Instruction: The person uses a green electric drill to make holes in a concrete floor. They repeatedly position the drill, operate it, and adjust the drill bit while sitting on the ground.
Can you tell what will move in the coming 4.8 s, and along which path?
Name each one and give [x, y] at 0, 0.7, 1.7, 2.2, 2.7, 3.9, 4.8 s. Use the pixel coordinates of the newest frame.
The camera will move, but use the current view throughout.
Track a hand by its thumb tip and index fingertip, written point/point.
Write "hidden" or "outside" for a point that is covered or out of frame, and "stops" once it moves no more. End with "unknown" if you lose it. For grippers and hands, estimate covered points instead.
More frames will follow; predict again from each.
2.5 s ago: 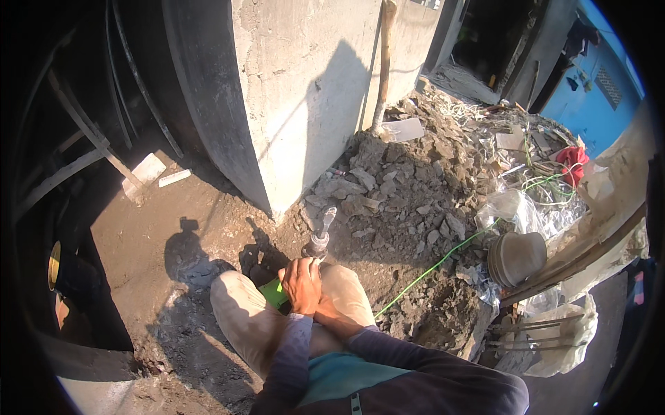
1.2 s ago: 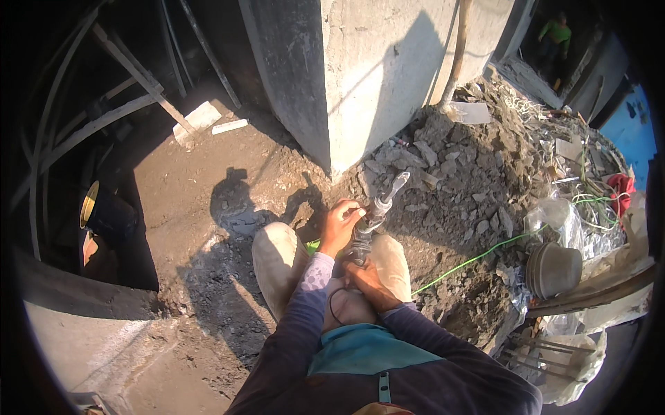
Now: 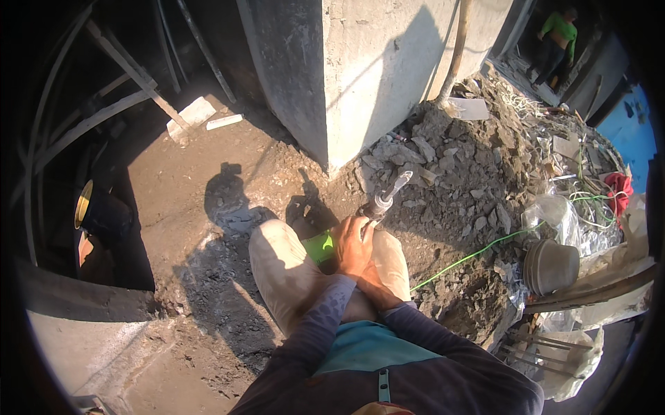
left hand: [372, 225]/[367, 219] [375, 225]/[366, 218] [376, 223]/[371, 220] [356, 216]/[353, 211] [361, 208]/[358, 202] [359, 209]/[355, 204] [353, 231]/[344, 220]
right hand: [342, 257]/[351, 246] [341, 255]/[350, 246] [342, 255]/[350, 247] [344, 258]/[355, 252] [393, 221]/[393, 218] [383, 218]/[387, 215] [383, 218]/[388, 216]

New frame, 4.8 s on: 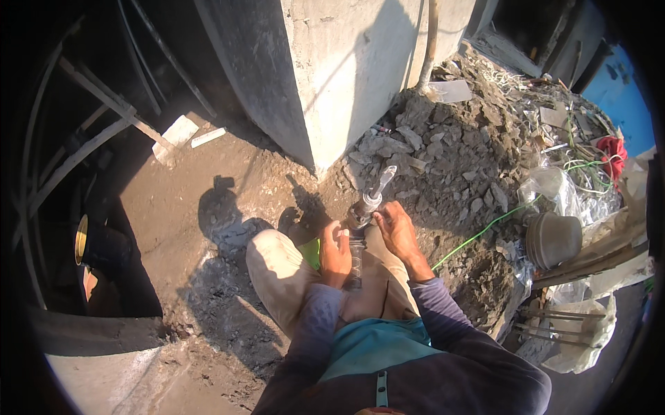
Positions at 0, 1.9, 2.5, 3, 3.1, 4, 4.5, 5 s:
left hand: [348, 231]/[337, 221] [371, 258]/[343, 235] stops
right hand: [376, 214]/[381, 212] [373, 256]/[374, 250] stops

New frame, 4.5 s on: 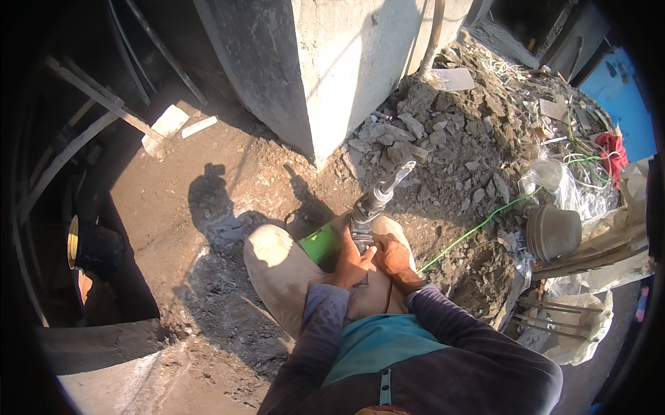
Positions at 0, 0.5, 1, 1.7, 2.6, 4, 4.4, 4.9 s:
green electric hammer drill: [355, 220] [355, 219] [350, 221] [327, 188] [335, 185] [323, 191] [330, 191] [339, 189]
left hand: [373, 246]/[346, 222] [372, 246]/[345, 222] [369, 244]/[344, 222] [339, 211]/[327, 200] [329, 213]/[319, 201] [322, 211]/[318, 202] [325, 212]/[319, 202] [341, 208]/[332, 199]

